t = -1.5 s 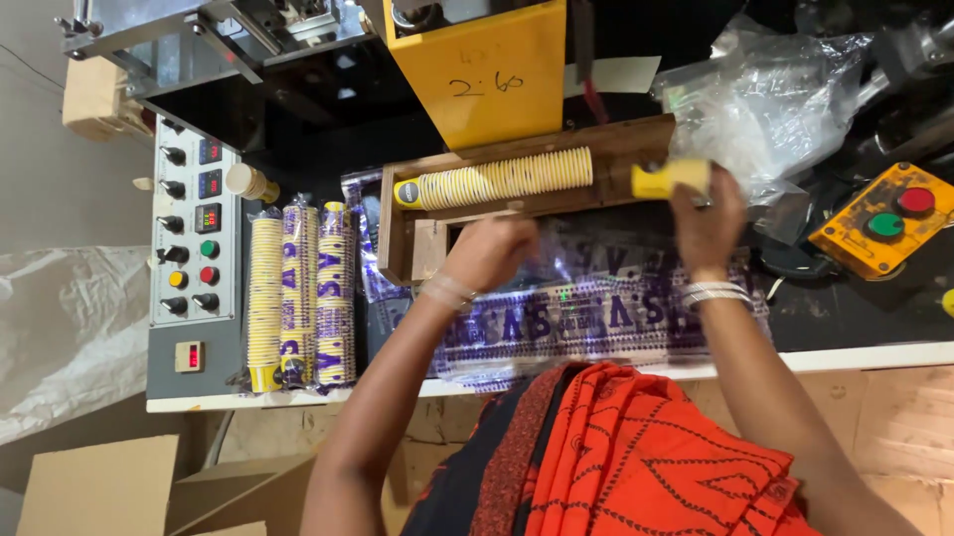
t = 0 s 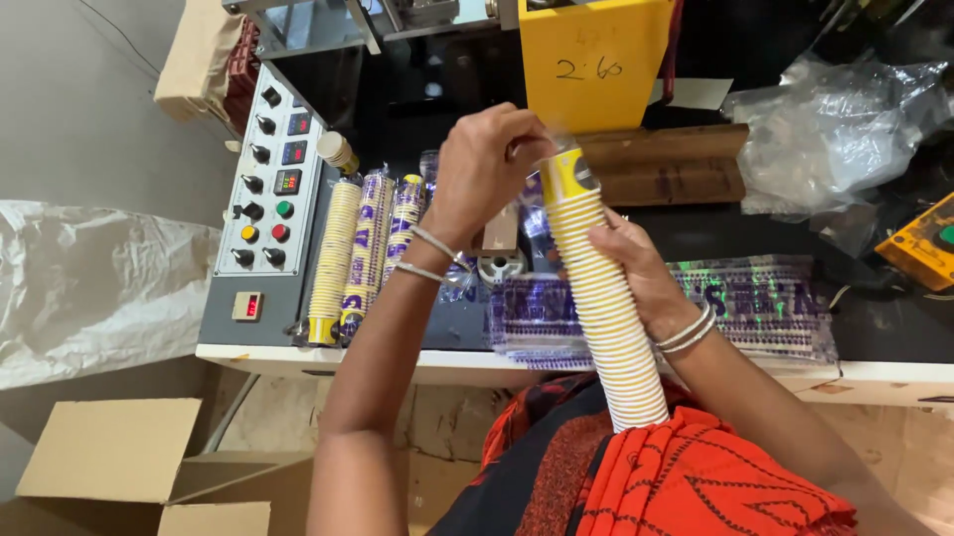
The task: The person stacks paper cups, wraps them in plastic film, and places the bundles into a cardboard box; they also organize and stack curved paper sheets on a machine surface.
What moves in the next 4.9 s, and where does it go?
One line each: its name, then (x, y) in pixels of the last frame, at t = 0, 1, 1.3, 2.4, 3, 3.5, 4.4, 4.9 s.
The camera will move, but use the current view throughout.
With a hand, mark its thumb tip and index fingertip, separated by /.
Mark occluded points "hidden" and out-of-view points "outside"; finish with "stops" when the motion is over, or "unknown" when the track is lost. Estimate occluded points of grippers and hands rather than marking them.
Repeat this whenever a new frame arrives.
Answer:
long stack of yellow paper cups: (604, 290) (573, 217) (552, 272) (612, 302) (626, 359) (634, 274) (531, 322) (544, 344)
clear plastic sleeve with purple print: (537, 201) (600, 251) (564, 270) (626, 276) (615, 326) (592, 226) (528, 316) (536, 345)
left hand: (550, 154)/(549, 149) (651, 302)/(645, 293) (511, 209)/(504, 201) (554, 209)/(580, 222) (559, 354)/(556, 379) (419, 217)/(451, 250) (536, 308)/(527, 290) (529, 320)/(511, 317)
right hand: (597, 228)/(563, 216) (634, 300)/(603, 273) (637, 316)/(622, 283) (711, 293)/(666, 266) (602, 259)/(600, 257) (537, 184)/(533, 165) (551, 298)/(552, 289) (532, 388)/(541, 295)

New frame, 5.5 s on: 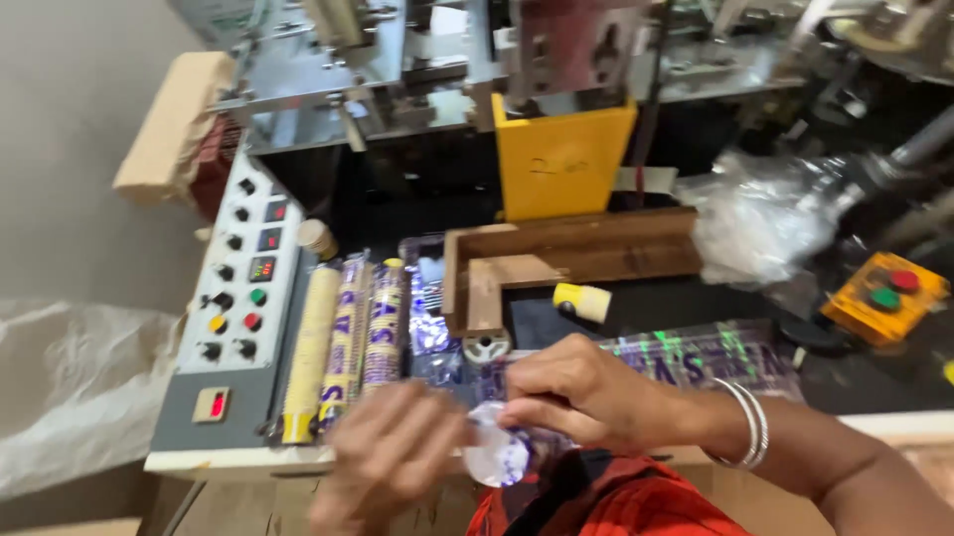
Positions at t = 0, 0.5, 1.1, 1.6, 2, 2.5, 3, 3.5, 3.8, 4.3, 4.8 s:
long stack of yellow paper cups: (499, 450) (423, 364) (366, 343) (382, 345) (362, 346) (333, 336) (484, 341) outside outside outside hidden
short stack of yellow paper cups: (581, 302) (570, 283) (539, 259) stops
wrapped bundle of yellow cups: (310, 353) (310, 353) (310, 353) (338, 345) (320, 368) (286, 340) (399, 333) (837, 428) outside outside hidden
wrapped cup bundle with purple print: (346, 342) (346, 342) (346, 342) (346, 342) (366, 322) (401, 288) (442, 248) outside outside hidden hidden
wrapped cup bundle with purple print: (385, 331) (385, 331) (385, 331) (388, 346) (377, 350) (356, 340) (496, 237) outside hidden hidden hidden
clear plastic sleeve with purple print: (504, 447) (426, 364) (369, 342) (383, 344) (363, 346) (334, 336) (484, 341) outside outside outside hidden
left hand: (471, 428)/(454, 399) (456, 413)/(420, 366) (380, 330)/(338, 302) (349, 342)/(316, 333) (328, 345)/(346, 338) unknown
right hand: (504, 416)/(532, 406) (544, 290)/(549, 257) (482, 309)/(484, 273) (388, 370)/(416, 322) (355, 363)/(397, 312) (322, 383)/(370, 320) (445, 397)/(465, 324) (863, 494)/outside outside outside outside

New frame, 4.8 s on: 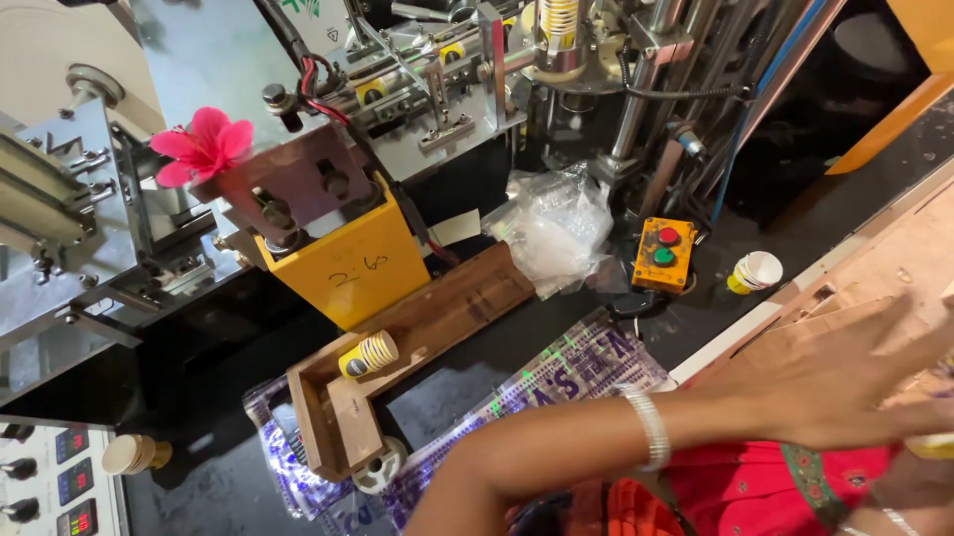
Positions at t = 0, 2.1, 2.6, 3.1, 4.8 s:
long stack of yellow paper cups: hidden outside hidden hidden (349, 409)
right hand: (913, 383)/(869, 351) outside unknown

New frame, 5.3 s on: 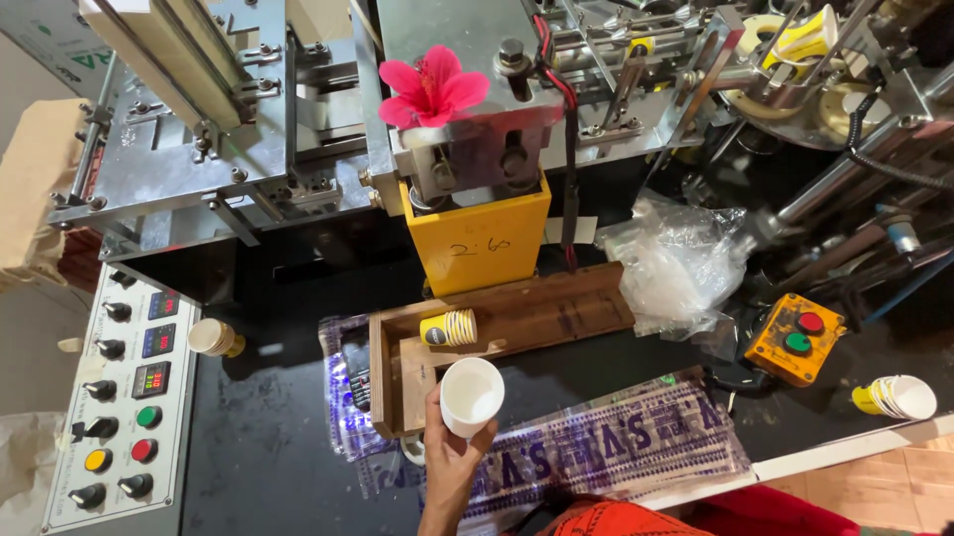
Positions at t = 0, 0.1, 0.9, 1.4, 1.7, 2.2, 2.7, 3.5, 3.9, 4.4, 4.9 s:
long stack of yellow paper cups: (470, 399) (474, 401) (526, 407) (529, 420) (556, 428) (508, 428) (566, 418) (492, 379) stops
torn yellow paper cup: (802, 37) (802, 37) (592, 321) (582, 360) (534, 390) (557, 408) (558, 429) (546, 395) (491, 386) (507, 454) (521, 431)
few nested yellow paper cups: hidden hidden (611, 313) (600, 353) (589, 370) (570, 398) (574, 398) (581, 398) (550, 345) (576, 299) hidden
left hand: (495, 422)/(457, 378) (497, 425)/(460, 380) (549, 450)/(538, 388) (537, 465)/(527, 408) (551, 476)/(542, 418) (512, 474)/(500, 420) (545, 432)/(503, 367) (546, 423)/(541, 375) (503, 414)/(482, 378) (511, 407)/(484, 357) (517, 455)/(521, 409)

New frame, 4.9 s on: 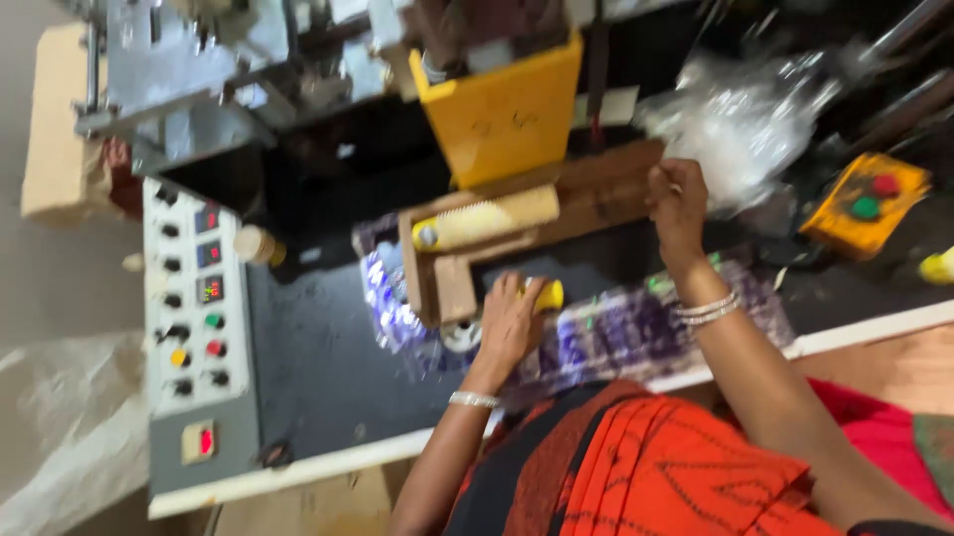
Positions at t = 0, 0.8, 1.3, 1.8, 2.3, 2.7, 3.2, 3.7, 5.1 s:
torn yellow paper cup: (546, 295) (371, 383) stops
clear plastic sleeve with purple print: hidden (622, 322) (657, 316) (647, 307) (613, 311) (594, 308) (590, 310) (534, 300) (556, 294)
left hand: (544, 320)/(546, 277) (484, 351)/(483, 312) (603, 332)/(594, 294) (640, 288)/(623, 273) (617, 307)/(613, 281) (578, 305)/(577, 282) (576, 293)/(576, 285) (494, 278)/(491, 285) (516, 264)/(515, 264)
right hand: (657, 165)/(663, 164) (717, 220)/(733, 197) (719, 298)/(711, 298) (647, 303)/(665, 309) (623, 313)/(625, 316) (601, 295)/(606, 301) (594, 293)/(590, 275) (584, 261)/(583, 266) (591, 223)/(598, 228)

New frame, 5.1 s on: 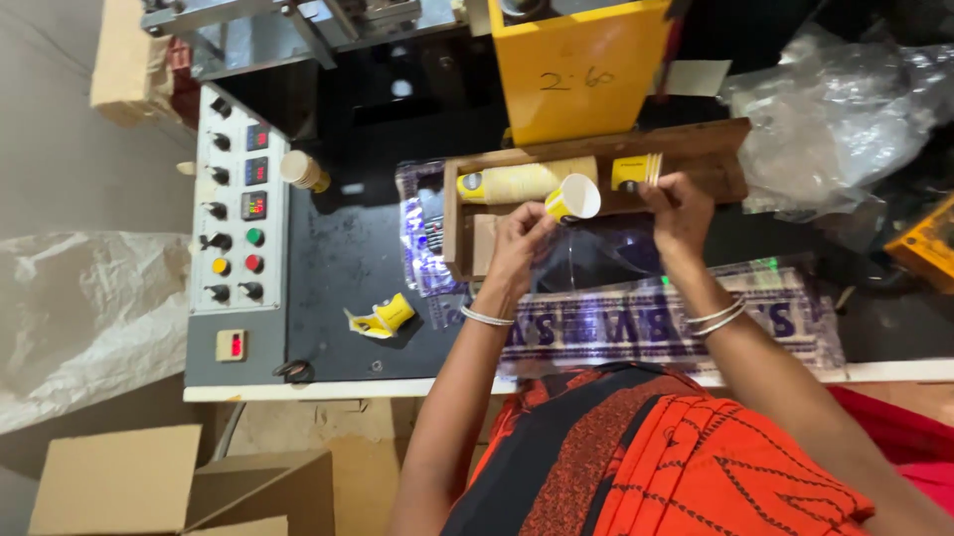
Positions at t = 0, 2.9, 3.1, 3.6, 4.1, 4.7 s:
clear plastic sleeve with purple print: (589, 256) (575, 271) (575, 279) (585, 296) (611, 328) (582, 360)
single yellow paper cup: (572, 198) (564, 229) (564, 229) (564, 229) (564, 248) (651, 186)
short stack of yellow paper cups: hidden hidden (770, 129) (671, 159) (671, 159) hidden
left hand: (552, 218)/(551, 218) (504, 234)/(505, 218) (502, 244)/(506, 229) (546, 244)/(540, 239) (602, 328)/(596, 317) (503, 331)/(498, 332)

